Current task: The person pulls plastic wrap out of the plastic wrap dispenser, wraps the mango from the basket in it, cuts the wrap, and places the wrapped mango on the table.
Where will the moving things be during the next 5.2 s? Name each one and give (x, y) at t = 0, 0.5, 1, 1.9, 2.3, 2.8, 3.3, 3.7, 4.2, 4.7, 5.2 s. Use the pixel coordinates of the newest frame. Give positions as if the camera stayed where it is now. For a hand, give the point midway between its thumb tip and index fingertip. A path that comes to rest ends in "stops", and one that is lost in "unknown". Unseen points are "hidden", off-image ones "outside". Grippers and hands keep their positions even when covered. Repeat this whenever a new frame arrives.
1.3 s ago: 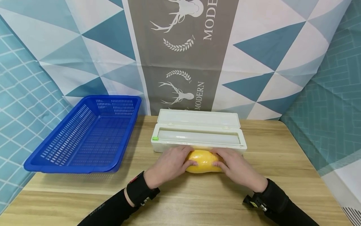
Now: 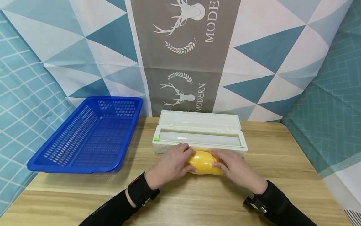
yellow mango: (203, 163) (203, 163) (202, 162) (203, 161) (202, 161) (203, 162) (203, 161) (203, 162) (203, 162) (212, 158) (212, 158)
clear plastic wrap sheet: (201, 160) (201, 160) (200, 159) (194, 159) (192, 158) (193, 158) (193, 158) (193, 159) (192, 160) (177, 162) (177, 162)
left hand: (192, 165) (192, 164) (192, 163) (177, 143) (167, 139) (164, 140) (163, 141) (162, 142) stops
right hand: (209, 160) (208, 159) (208, 160) (210, 160) (210, 160) (211, 160) (211, 160) (211, 160) (205, 157) (171, 145) (154, 144)

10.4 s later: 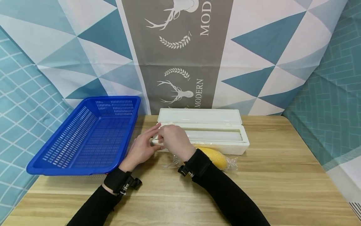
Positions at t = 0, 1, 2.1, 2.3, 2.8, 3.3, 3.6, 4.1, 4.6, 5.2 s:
green slide cutter: (160, 139) (162, 139) (164, 140) (164, 139) (165, 140) (166, 139) (167, 139) stops

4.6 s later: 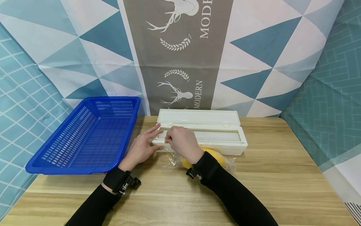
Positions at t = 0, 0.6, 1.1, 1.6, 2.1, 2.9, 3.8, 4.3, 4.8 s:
green slide cutter: (168, 139) (169, 140) (169, 139) (171, 139) (172, 139) (175, 140) (179, 139) stops
right hand: (162, 142) (163, 142) (163, 142) (164, 143) (165, 143) (166, 143) (170, 143) stops

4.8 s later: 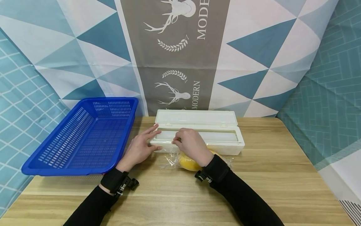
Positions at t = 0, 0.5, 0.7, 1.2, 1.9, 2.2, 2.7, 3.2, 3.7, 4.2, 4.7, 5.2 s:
green slide cutter: (179, 140) (180, 140) (181, 140) (181, 140) (183, 140) (184, 140) (186, 140) (188, 141) (190, 141) (191, 141) (193, 141) (194, 141)
right hand: (170, 143) (171, 143) (172, 143) (173, 143) (175, 143) (176, 144) (177, 143) (178, 143) (180, 143) (181, 143) (182, 143) (184, 143)

